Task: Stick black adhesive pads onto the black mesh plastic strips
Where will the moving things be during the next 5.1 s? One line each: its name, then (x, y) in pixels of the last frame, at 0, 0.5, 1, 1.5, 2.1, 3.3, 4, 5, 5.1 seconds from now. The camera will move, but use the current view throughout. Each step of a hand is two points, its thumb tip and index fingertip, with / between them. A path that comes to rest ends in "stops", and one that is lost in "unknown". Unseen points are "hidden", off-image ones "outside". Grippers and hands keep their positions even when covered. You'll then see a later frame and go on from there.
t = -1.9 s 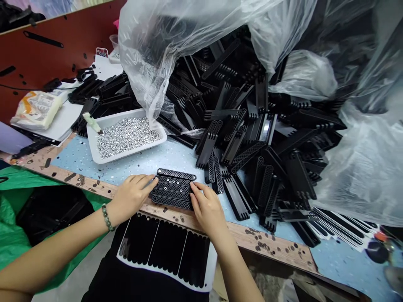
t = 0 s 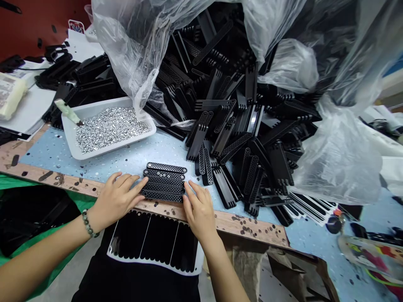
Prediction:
left hand: (142, 194)/(147, 180) (145, 194)/(151, 181) (145, 192)/(151, 181) (162, 202)/(166, 183) (166, 203)/(172, 188) (165, 203)/(172, 188) (162, 174)/(162, 176) (138, 199)/(146, 188) (137, 198)/(146, 188)
right hand: (186, 196)/(183, 183) (185, 198)/(183, 182) (186, 197)/(182, 182) (184, 199)/(182, 184) (189, 189)/(183, 185) (186, 192)/(180, 186) (182, 183)/(177, 182) (187, 204)/(178, 191) (187, 204)/(178, 191)

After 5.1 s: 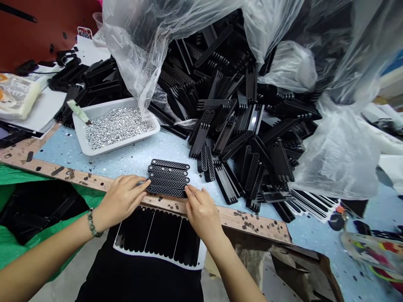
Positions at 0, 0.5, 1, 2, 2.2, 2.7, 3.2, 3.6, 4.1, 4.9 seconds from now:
left hand: (144, 192)/(152, 182) (145, 190)/(152, 182) (145, 191)/(152, 181) (164, 169)/(163, 170) (164, 170)/(163, 172) (147, 195)/(157, 193) (143, 195)/(154, 190) (142, 194)/(152, 188) (145, 196)/(156, 191) (143, 201)/(151, 189)
right hand: (190, 198)/(182, 185) (190, 197)/(184, 185) (188, 197)/(183, 187) (171, 170)/(166, 171) (179, 175)/(174, 175) (192, 204)/(184, 194) (191, 206)/(185, 193) (191, 205)/(184, 193) (190, 206)/(184, 195) (159, 201)/(150, 188)

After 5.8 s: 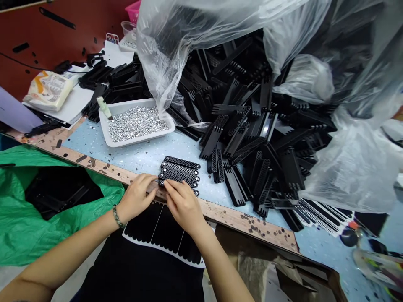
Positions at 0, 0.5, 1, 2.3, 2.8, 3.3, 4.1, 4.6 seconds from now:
black adhesive pad: hidden hidden hidden (183, 210) (172, 183) (169, 182) (175, 183) (178, 183)
left hand: (156, 187)/(159, 176) (175, 190)/(186, 157) (207, 243)/(220, 233) (162, 218)/(167, 212) (159, 187)/(160, 178) (164, 184)/(162, 179) (167, 184)/(168, 182) (169, 183)/(167, 181)
right hand: (173, 194)/(166, 180) (188, 190)/(213, 170) (217, 243)/(219, 234) (190, 207)/(179, 205) (174, 186)/(169, 180) (171, 184)/(166, 179) (185, 187)/(183, 186) (187, 186)/(190, 180)

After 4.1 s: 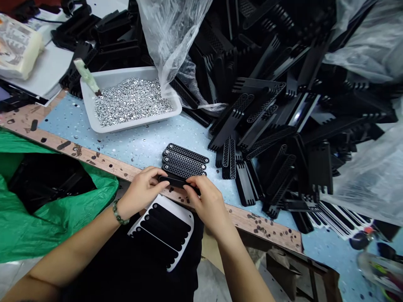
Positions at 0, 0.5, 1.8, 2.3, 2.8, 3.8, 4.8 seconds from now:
black adhesive pad: (176, 181) (180, 181) (183, 186) stops
black adhesive pad: hidden hidden (168, 222) (195, 186) (177, 169) (184, 173) (185, 174)
left hand: (167, 181)/(168, 178) (169, 180)/(167, 177) (159, 229)/(165, 217) (151, 195)/(155, 183) (166, 167)/(168, 163) (176, 169)/(174, 168) (152, 218)/(152, 206)
right hand: (189, 186)/(187, 184) (191, 184)/(195, 177) (174, 223)/(165, 214) (202, 189)/(203, 178) (173, 170)/(172, 167) (195, 174)/(196, 178) (203, 215)/(203, 201)

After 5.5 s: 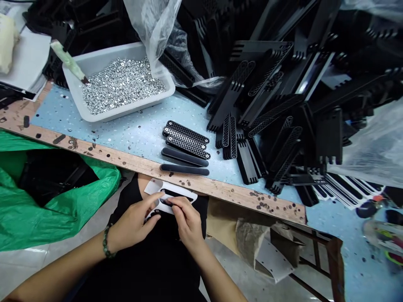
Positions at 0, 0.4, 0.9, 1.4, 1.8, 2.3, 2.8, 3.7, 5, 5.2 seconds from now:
black adhesive pad: (169, 200) (199, 154) (178, 143) (184, 144) (186, 147) stops
black adhesive pad: hidden hidden hidden hidden hidden hidden hidden (167, 211) (182, 131) (187, 131)
left hand: (157, 214)/(164, 200) (152, 166)/(156, 157) (168, 139)/(173, 135) (172, 139)/(174, 139) (178, 141)/(179, 142) (178, 141)/(178, 143) (157, 159)/(157, 154) (157, 215)/(162, 204) (176, 127)/(174, 126) (176, 128)/(174, 127)
right hand: (177, 205)/(168, 202) (198, 156)/(198, 152) (173, 140)/(172, 140) (191, 145)/(194, 142) (200, 147)/(198, 151) (201, 149)/(204, 148) (228, 182)/(221, 168) (173, 213)/(165, 211) (177, 132)/(174, 130) (188, 135)/(189, 129)

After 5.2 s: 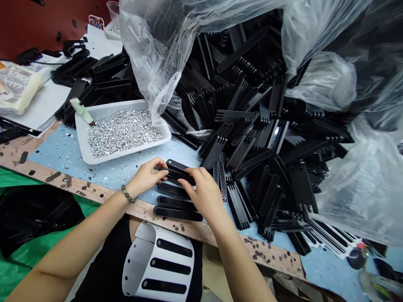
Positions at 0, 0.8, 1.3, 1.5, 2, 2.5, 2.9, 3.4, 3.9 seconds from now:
white backing sheet with black pads: (161, 263) (161, 263) (161, 263) (161, 263) (161, 263) (163, 256) (166, 254) (159, 263) (166, 270)
black adhesive pad: hidden hidden hidden hidden hidden hidden (157, 279) (195, 258) (189, 170)
left hand: (170, 171)/(168, 169) (172, 176)/(170, 176) (171, 176)/(169, 176) (172, 175)/(169, 175) (160, 186)/(159, 178) (146, 281)/(138, 291) (152, 279)/(149, 288) (142, 276)/(151, 261) (164, 163)/(169, 153)
right hand: (180, 178)/(182, 173) (192, 180)/(189, 183) (190, 180)/(190, 181) (192, 178)/(195, 177) (215, 226)/(213, 211) outside/(150, 296) (161, 290)/(156, 272) (201, 258)/(190, 252) (187, 170)/(185, 166)

